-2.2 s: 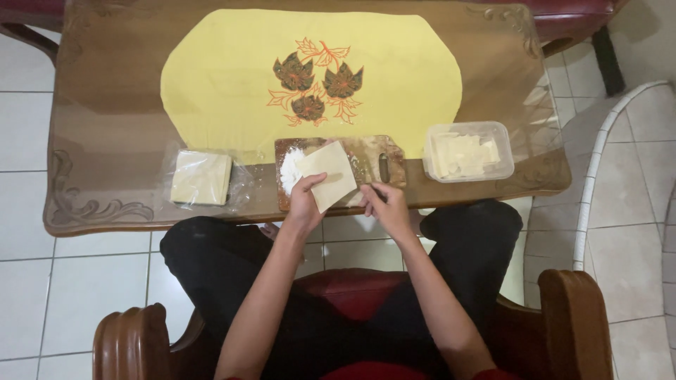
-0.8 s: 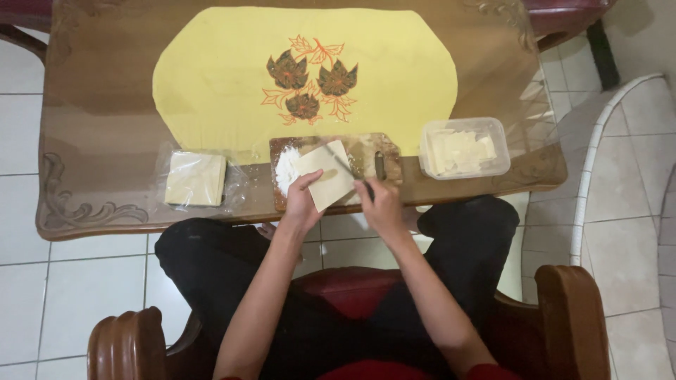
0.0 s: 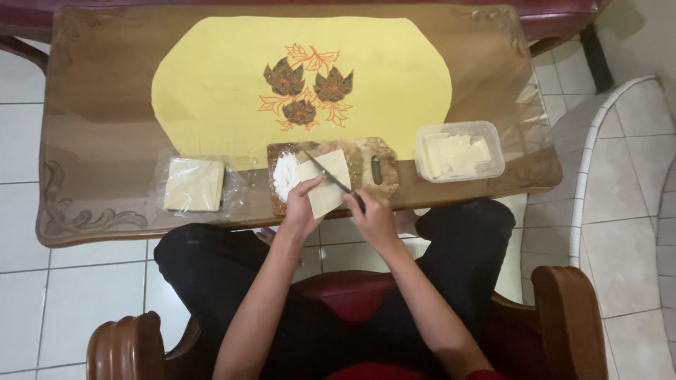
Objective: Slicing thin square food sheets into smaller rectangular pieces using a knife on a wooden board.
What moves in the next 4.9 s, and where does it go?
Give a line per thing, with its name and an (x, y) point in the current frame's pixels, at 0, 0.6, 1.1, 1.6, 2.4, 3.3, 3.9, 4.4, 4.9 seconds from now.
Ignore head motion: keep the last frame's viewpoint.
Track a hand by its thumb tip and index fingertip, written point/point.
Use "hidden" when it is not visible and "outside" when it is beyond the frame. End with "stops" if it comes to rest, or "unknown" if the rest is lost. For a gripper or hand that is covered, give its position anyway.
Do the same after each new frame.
square pale yellow dough sheets: (324, 183) (324, 184) (320, 181) (321, 181) (318, 180) (344, 187) (319, 169) stops
black-handled knife: (337, 183) (350, 180) (351, 183) (335, 186) (362, 178) (378, 134) (349, 175) (346, 184) (335, 190)
left hand: (322, 179)/(329, 166) (325, 180)/(330, 167) (316, 180)/(310, 138) (318, 180)/(307, 135) (311, 176)/(305, 136) (347, 174)/(362, 169) (326, 180)/(331, 157) (327, 180)/(329, 151) (326, 187)/(328, 161)
right hand: (341, 197)/(347, 201) (347, 190)/(355, 197) (356, 188)/(352, 200) (344, 195)/(349, 201) (359, 185)/(361, 199) (363, 167)/(369, 159) (357, 191)/(357, 188) (355, 195)/(351, 196) (350, 201)/(347, 199)

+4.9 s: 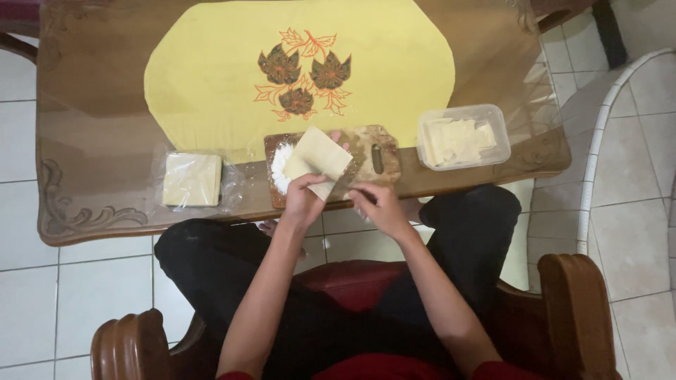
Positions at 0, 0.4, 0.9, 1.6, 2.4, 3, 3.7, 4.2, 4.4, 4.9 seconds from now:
black-handled knife: (335, 182) (351, 169) (351, 169) (329, 178) (353, 162) (345, 170) (346, 169) (349, 167) (347, 169) (330, 179)
left hand: (326, 178)/(327, 151) (331, 172)/(333, 140) (332, 175)/(333, 144) (328, 176)/(334, 153) (330, 183)/(332, 159) (330, 184)/(332, 163) (330, 183)/(333, 161) (323, 176)/(323, 153) (317, 161)/(312, 133) (320, 161)/(316, 128)
right hand: (351, 192)/(348, 190) (360, 181)/(356, 179) (355, 178)/(356, 176) (343, 190)/(341, 189) (357, 178)/(353, 180) (350, 181)/(349, 179) (351, 180)/(351, 180) (355, 179)/(355, 180) (352, 182)/(351, 186) (341, 190)/(341, 195)

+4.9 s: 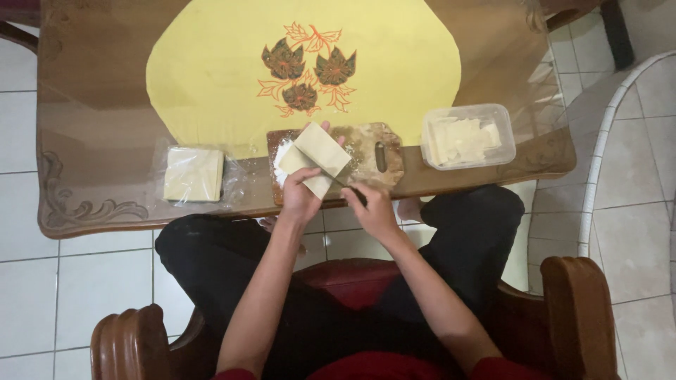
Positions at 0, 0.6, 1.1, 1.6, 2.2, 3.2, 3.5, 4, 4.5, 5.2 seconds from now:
square pale yellow dough sheets: (314, 159) (320, 160) (319, 162) (320, 165) (322, 162) (317, 163) (319, 161) (339, 145) (332, 160) (326, 161)
black-handled knife: (331, 176) (343, 170) (350, 165) (345, 167) (353, 160) (364, 162) (365, 160) (383, 124) (369, 161) (352, 161)
left hand: (322, 158)/(318, 124) (327, 167)/(323, 142) (325, 164)/(323, 138) (322, 166)/(331, 140) (330, 161)/(339, 139) (315, 181)/(320, 168) (323, 173)/(328, 156) (327, 161)/(330, 166) (319, 153)/(331, 139) (324, 170)/(327, 150)
right hand: (342, 188)/(342, 192) (346, 180)/(349, 183) (355, 176)/(354, 179) (355, 177)/(353, 177) (359, 173)/(362, 173) (364, 174)/(359, 177) (367, 172)/(361, 177) (366, 151)/(374, 151) (361, 183)/(361, 179) (361, 175)/(357, 183)

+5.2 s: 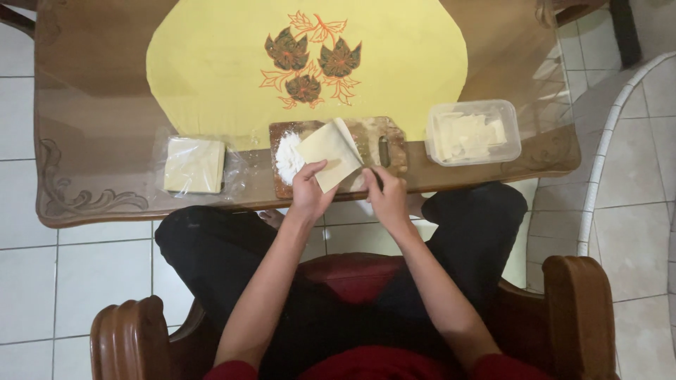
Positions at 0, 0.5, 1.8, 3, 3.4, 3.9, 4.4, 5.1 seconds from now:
black-handled knife: (357, 156) (354, 163) (351, 159) (347, 155) (345, 166) (354, 156) (335, 169) (351, 156)
left hand: (328, 164)/(330, 145) (325, 166)/(330, 148) (323, 158)/(326, 136) (322, 158)/(328, 138) (319, 154)/(332, 142) (318, 153)/(331, 141) (307, 142)/(321, 124) (304, 137)/(319, 124)
right hand: (365, 171)/(361, 179) (362, 174)/(359, 175) (357, 171)/(356, 180) (355, 173)/(352, 177) (351, 176)/(348, 181) (361, 168)/(360, 179) (348, 181)/(348, 195) (358, 169)/(358, 182)

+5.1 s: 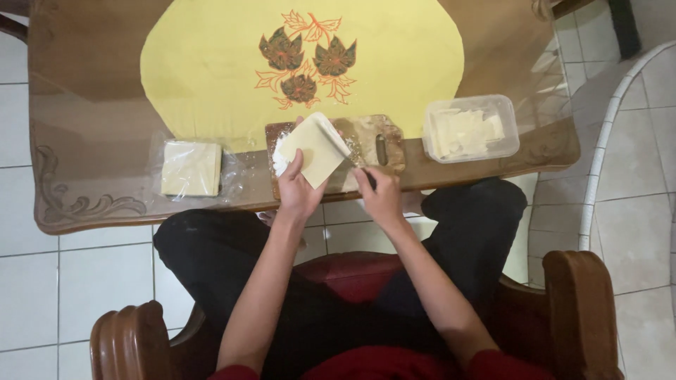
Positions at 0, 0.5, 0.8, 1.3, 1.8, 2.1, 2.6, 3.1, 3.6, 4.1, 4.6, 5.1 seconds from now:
square pale yellow dough sheets: (314, 150) (311, 149) (309, 150) (317, 152) (324, 155) (324, 156) (323, 158) (325, 161) (331, 163) stops
black-handled knife: (345, 156) (329, 170) (330, 169) (348, 153) (350, 157) (356, 156) (343, 167) (345, 166) (356, 148) stops
left hand: (298, 139)/(313, 125) (293, 135)/(312, 119) (292, 135)/(311, 121) (306, 144)/(322, 131) (316, 155)/(329, 144) (314, 151)/(327, 140) (313, 163)/(323, 142) (320, 164)/(331, 148) (324, 170)/(335, 152) (331, 173)/(340, 156) (331, 163)/(343, 141) (324, 160)/(338, 140)
right hand: (354, 169)/(354, 181) (339, 183)/(341, 191) (341, 181)/(344, 195) (354, 166)/(352, 174) (356, 167)/(355, 178) (361, 167)/(359, 180) (352, 173)/(350, 186) (354, 175)/(354, 184) (363, 163)/(362, 169) stops

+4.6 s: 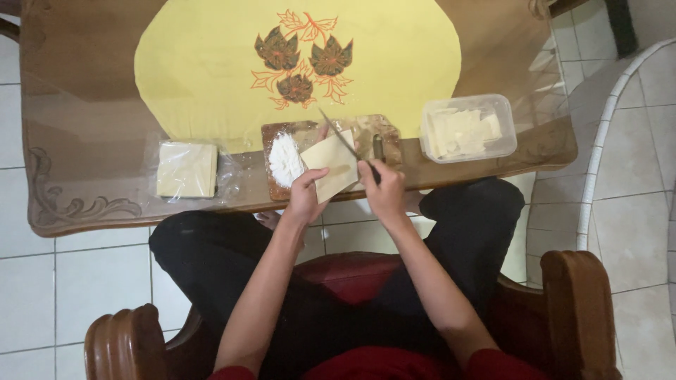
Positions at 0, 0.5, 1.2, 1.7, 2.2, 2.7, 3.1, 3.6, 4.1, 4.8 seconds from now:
square pale yellow dough sheets: (331, 166) (328, 165) (326, 162) (324, 161) (326, 161) (313, 154) (316, 156) (317, 156) (314, 154) (331, 155)
black-handled knife: (351, 149) (355, 151) (348, 154) (348, 158) (358, 144) (341, 159) (344, 151) (344, 157) (366, 151) (385, 125)
left hand: (328, 162)/(340, 140) (322, 160)/(335, 139) (317, 163)/(330, 149) (313, 159)/(326, 143) (313, 150)/(326, 132) (299, 142)/(306, 120) (300, 144)/(310, 124) (303, 144)/(315, 127) (302, 153)/(302, 117) (333, 166)/(335, 140)
right hand: (359, 162)/(358, 171) (359, 163)/(356, 168) (351, 165)/(351, 173) (353, 166)/(351, 173) (363, 156)/(358, 165) (351, 170)/(351, 182) (353, 166)/(355, 178) (350, 169)/(351, 174) (366, 164)/(358, 172) (359, 160)/(365, 155)

